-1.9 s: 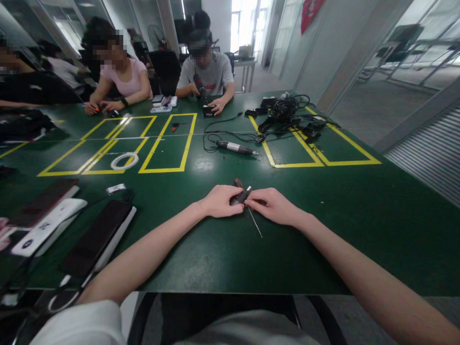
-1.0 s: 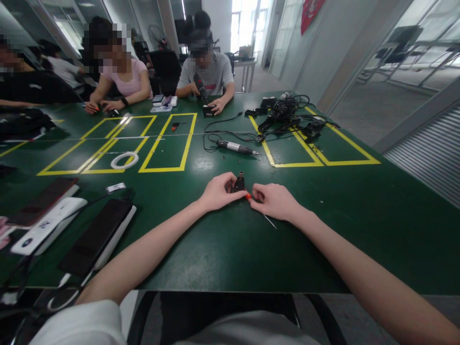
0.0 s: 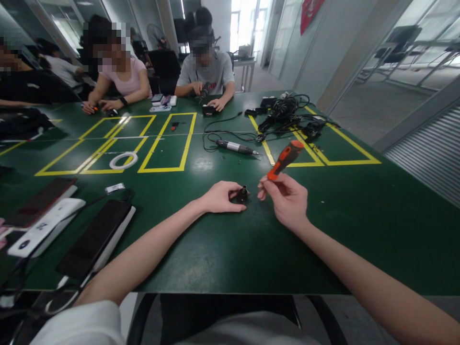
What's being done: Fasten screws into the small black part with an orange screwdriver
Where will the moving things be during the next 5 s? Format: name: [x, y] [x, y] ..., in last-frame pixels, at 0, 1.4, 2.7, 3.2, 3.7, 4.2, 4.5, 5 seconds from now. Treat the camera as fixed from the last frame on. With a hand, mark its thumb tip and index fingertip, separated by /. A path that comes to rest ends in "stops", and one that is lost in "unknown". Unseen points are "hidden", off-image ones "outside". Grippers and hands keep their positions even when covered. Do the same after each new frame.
orange and black screwdriver: [276, 171] [242, 170] [233, 177] [237, 176] [237, 178] [236, 175] stops
left hand: [244, 207]/[245, 198] [254, 180]/[260, 142] [242, 189]/[241, 169] [244, 190]/[242, 179] [242, 189]/[236, 180] [242, 187]/[234, 169] [242, 188]/[232, 174] [242, 187]/[236, 179]
right hand: [263, 181]/[260, 184] [242, 202]/[237, 195] [238, 205]/[235, 199] stops

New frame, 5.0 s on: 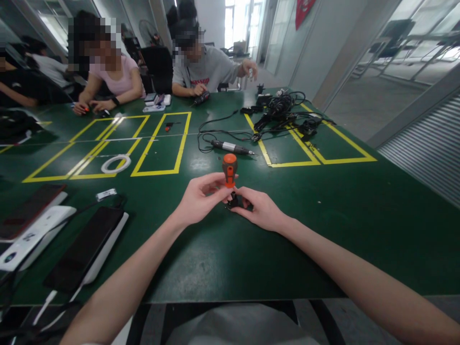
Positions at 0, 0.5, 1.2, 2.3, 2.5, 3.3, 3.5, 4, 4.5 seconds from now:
left hand: [237, 191]/[232, 182] [236, 192]/[227, 180] [237, 192]/[223, 177] [236, 192]/[226, 176] [237, 193]/[229, 182] [237, 190]/[230, 181] [236, 189]/[231, 173] [237, 193]/[230, 183] [237, 192]/[230, 177]

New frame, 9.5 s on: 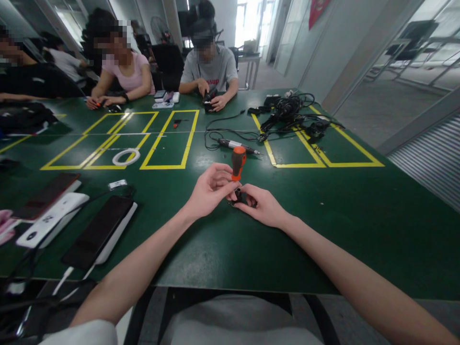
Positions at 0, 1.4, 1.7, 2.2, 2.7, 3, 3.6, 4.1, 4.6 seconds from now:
left hand: [242, 186]/[234, 173] [241, 186]/[239, 176] [242, 187]/[238, 173] [242, 189]/[236, 182] [243, 190]/[233, 185] [242, 187]/[240, 185] [241, 183]/[242, 183] [244, 189]/[236, 182] [243, 190]/[231, 184]

